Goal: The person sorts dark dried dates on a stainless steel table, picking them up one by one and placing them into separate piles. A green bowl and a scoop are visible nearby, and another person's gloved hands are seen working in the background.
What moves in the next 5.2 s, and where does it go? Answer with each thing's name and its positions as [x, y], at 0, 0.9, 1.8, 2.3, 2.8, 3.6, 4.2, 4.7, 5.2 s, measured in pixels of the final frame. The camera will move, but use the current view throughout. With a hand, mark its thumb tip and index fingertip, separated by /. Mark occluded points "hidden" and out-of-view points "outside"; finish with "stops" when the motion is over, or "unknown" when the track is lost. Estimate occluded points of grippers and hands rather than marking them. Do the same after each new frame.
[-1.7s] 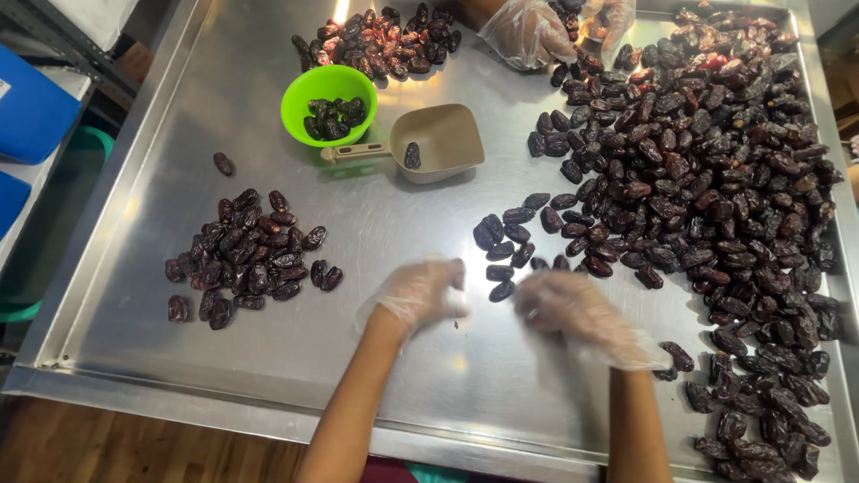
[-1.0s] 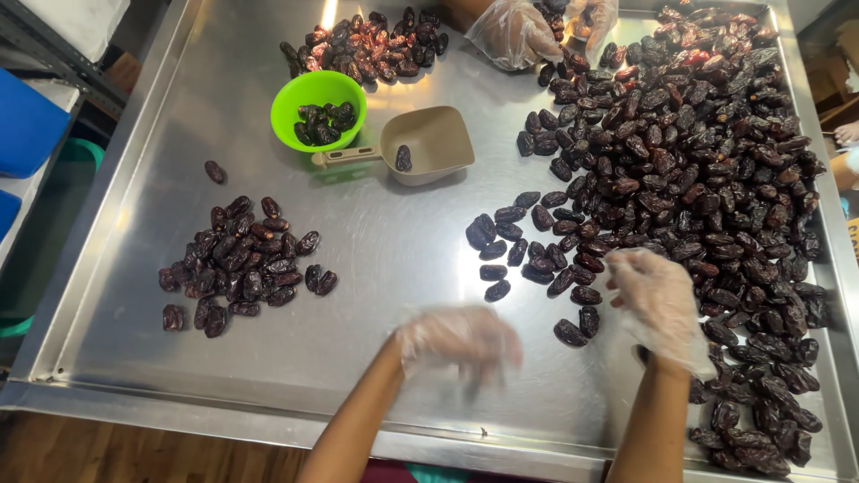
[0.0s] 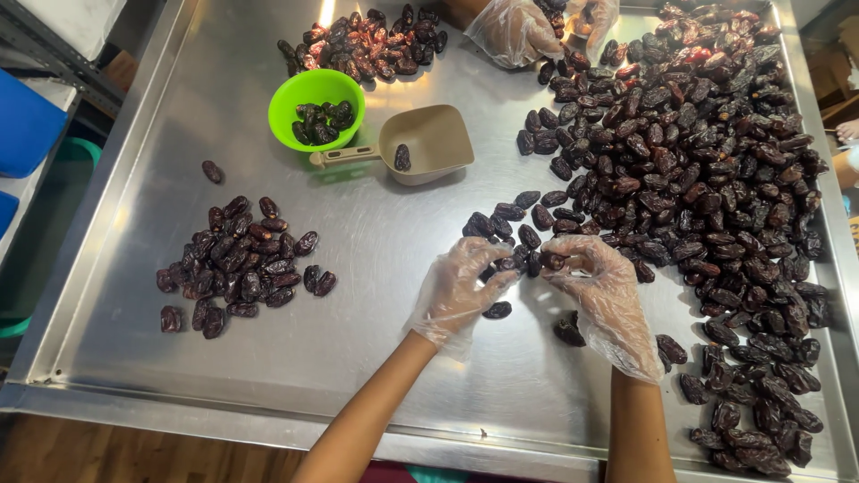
handful of dark dates: hidden hidden [504, 258] [498, 258] [492, 257] [493, 254] [494, 252] [499, 265] [477, 278]
handful of dark dates: [552, 260] [519, 259] [535, 256] [536, 261] [540, 266] [545, 265] [569, 266] [576, 267] [607, 273]
left hand: [516, 272]/[510, 255] [506, 256]/[504, 246] [520, 276]/[511, 242] [507, 256]/[503, 239] [515, 264]/[506, 242] [479, 268]/[490, 244] [492, 236]/[508, 247] [500, 246]/[516, 250] [485, 243]/[490, 255]
right hand: [537, 272]/[550, 247] [512, 270]/[507, 253] [532, 281]/[527, 264] [520, 270]/[532, 248] [515, 272]/[527, 250] [520, 265]/[529, 249] [538, 270]/[555, 248] [552, 271]/[571, 255] [608, 246]/[609, 249]

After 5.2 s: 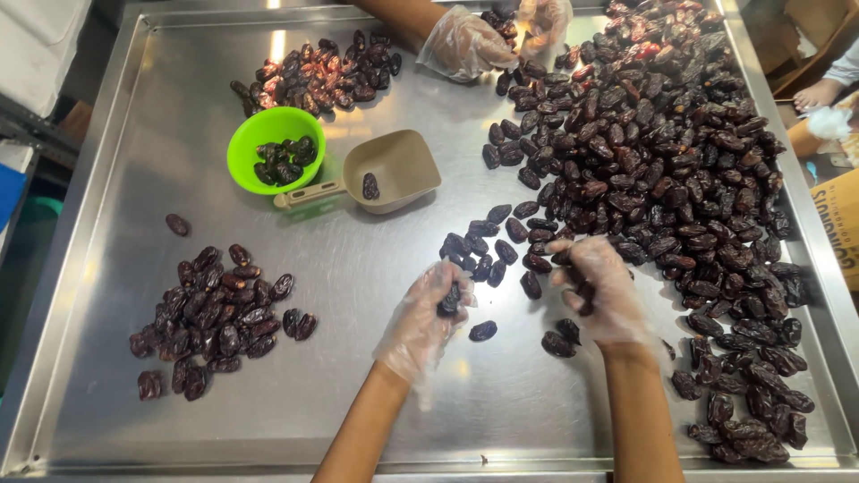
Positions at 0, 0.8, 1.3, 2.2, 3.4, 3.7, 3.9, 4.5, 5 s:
handful of dark dates: [448, 299] [443, 292] [448, 284] [455, 323] [457, 293] [445, 292] [439, 294] [473, 314] [474, 324]
handful of dark dates: [574, 278] [551, 266] [571, 258] hidden [539, 286] [599, 276] [601, 263] [515, 301] hidden
left hand: [452, 264]/[458, 274] [450, 269]/[454, 251] [437, 256]/[457, 255] [482, 293]/[481, 266] [496, 292]/[490, 266] [433, 251]/[452, 268] [438, 250]/[439, 276] [458, 268]/[482, 287] [466, 291]/[494, 290]
right hand: [571, 251]/[574, 254] [518, 266]/[532, 250] [537, 260]/[556, 248] [564, 244]/[558, 263] [514, 274]/[519, 262] [604, 241]/[605, 239] [570, 257]/[577, 256] [487, 291]/[488, 293] [461, 307]/[458, 299]

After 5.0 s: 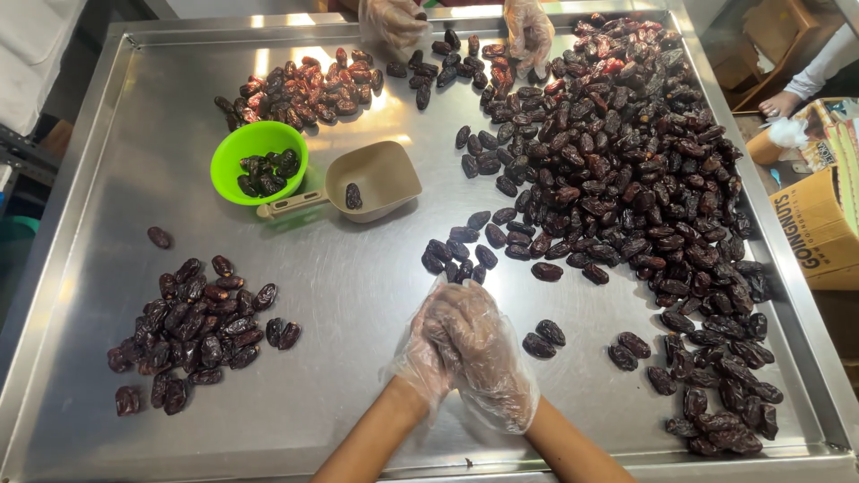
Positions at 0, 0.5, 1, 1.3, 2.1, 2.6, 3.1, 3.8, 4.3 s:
handful of dark dates: [458, 328] [459, 338] [435, 313] [281, 275] hidden hidden hidden hidden hidden
cluster of dark dates: hidden hidden hidden hidden [544, 236] [516, 286] [508, 308] [479, 324] [479, 324]
left hand: [450, 297]/[478, 296] [452, 294]/[478, 291] [417, 274]/[439, 276] [243, 251]/[264, 250] [245, 254]/[237, 256] [441, 284]/[450, 248] [447, 268]/[443, 281] [426, 280]/[421, 272] [430, 298]/[433, 282]
right hand: [445, 312]/[442, 304] [457, 358]/[461, 307] [511, 311]/[511, 281] [527, 304]/[530, 284] [534, 264]/[527, 236] [550, 257]/[533, 227] [533, 280]/[500, 269] [525, 254]/[540, 255] [492, 288]/[492, 287]

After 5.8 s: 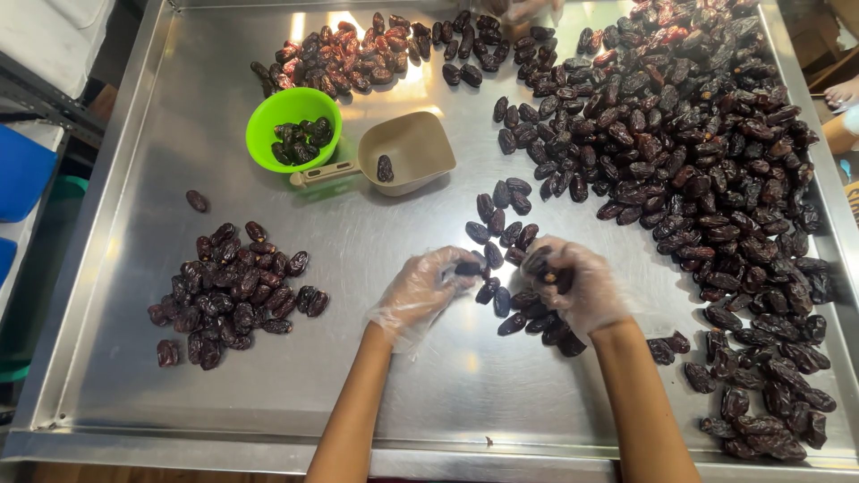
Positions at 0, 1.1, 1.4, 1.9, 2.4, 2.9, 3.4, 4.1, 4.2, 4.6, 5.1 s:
handful of dark dates: [467, 268] [474, 298] [315, 248] [260, 247] hidden hidden hidden hidden hidden hidden hidden
dark dried date: hidden hidden hidden [496, 262] [516, 253] [493, 260] [340, 213] hidden hidden hidden hidden
handful of dark dates: hidden hidden hidden hidden hidden hidden hidden hidden hidden [547, 278] [546, 250]
left hand: [483, 289]/[484, 264] [471, 250]/[495, 258] [311, 216]/[316, 229] [261, 224]/[257, 223] [479, 251]/[469, 225] [499, 266]/[494, 246] [352, 218]/[333, 205] [468, 281]/[473, 246] [515, 304]/[512, 283] [510, 289]/[513, 271] [477, 337]/[512, 258]
right hand: [544, 262]/[530, 249] [492, 284]/[485, 271] [494, 268]/[516, 277] [485, 279]/[494, 253] [512, 267]/[517, 246] [486, 281]/[492, 265] [518, 243]/[519, 247] [542, 251]/[543, 242] [543, 256]/[538, 248] [523, 291]/[526, 283] [530, 256]/[533, 240]

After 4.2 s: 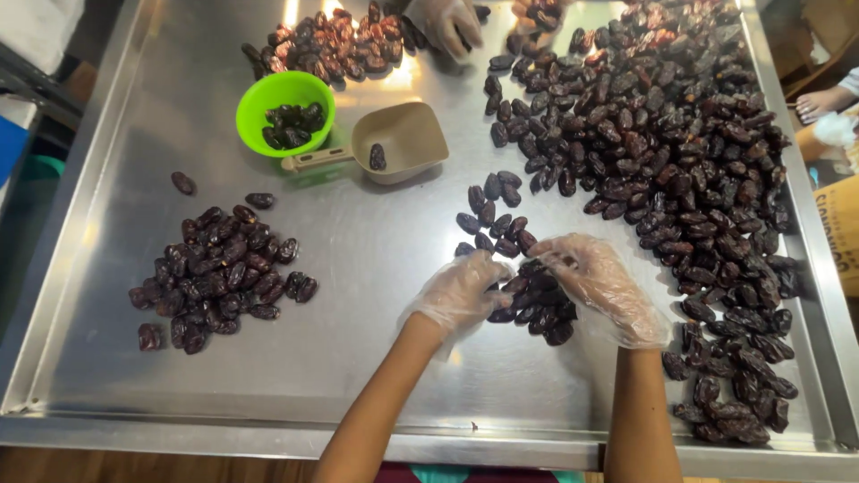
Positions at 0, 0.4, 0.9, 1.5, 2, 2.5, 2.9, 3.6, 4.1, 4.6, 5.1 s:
handful of dark dates: hidden [541, 272] [542, 244] [568, 233] [573, 230] hidden hidden hidden [568, 234] [541, 251] [544, 251]
handful of dark dates: hidden [499, 259] [510, 266] [500, 243] [505, 246] hidden hidden [528, 295] [500, 265] [499, 259] [497, 252]
left hand: [509, 297]/[507, 276] [505, 282]/[509, 264] [473, 327]/[510, 249] [520, 254]/[513, 225] [527, 260]/[514, 231] [511, 240]/[507, 219] [541, 306]/[531, 310] [532, 310]/[525, 290] [522, 268]/[523, 255] [513, 254]/[509, 241] [501, 246]/[506, 236]
right hand: [539, 250]/[534, 243] [518, 284]/[521, 277] [526, 250]/[529, 234] [589, 222]/[561, 224] [597, 215]/[555, 227] [597, 226]/[582, 229] [538, 281]/[546, 271] [535, 232]/[532, 231] [577, 217]/[546, 225] [531, 269]/[535, 244] [543, 246]/[540, 230]

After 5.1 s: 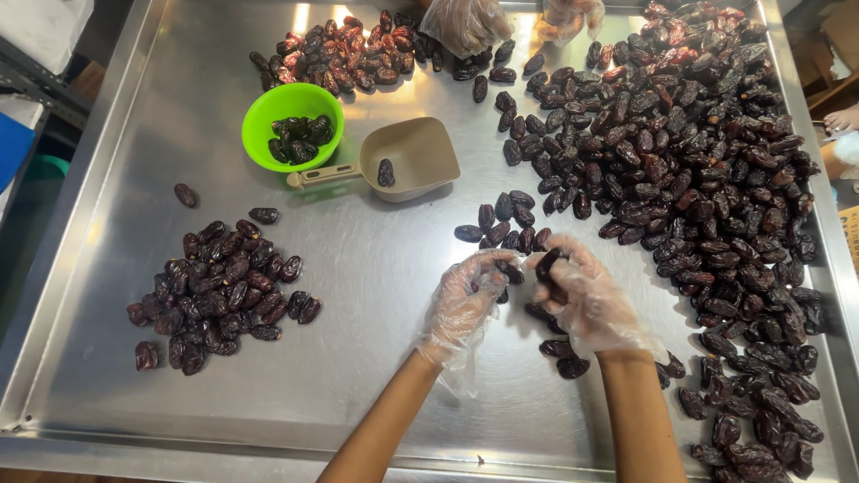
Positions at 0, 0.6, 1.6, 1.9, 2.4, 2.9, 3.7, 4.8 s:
handful of dark dates: [550, 272] [580, 282] [592, 288] [598, 280] [583, 283] [570, 286] hidden hidden
handful of dark dates: [502, 275] [482, 274] hidden hidden hidden [488, 283] hidden [212, 263]
left hand: [507, 269]/[512, 257] [484, 253]/[494, 254] [506, 306]/[506, 290] [506, 306]/[498, 293] [513, 276]/[510, 276] [496, 255]/[508, 267] [492, 285]/[514, 278] [229, 235]/[237, 224]
right hand: [549, 266]/[546, 250] [532, 284]/[541, 274] [595, 254]/[566, 263] [609, 250]/[588, 250] [526, 307]/[540, 304] [576, 254]/[546, 264] [481, 287]/[485, 282] [602, 261]/[585, 240]

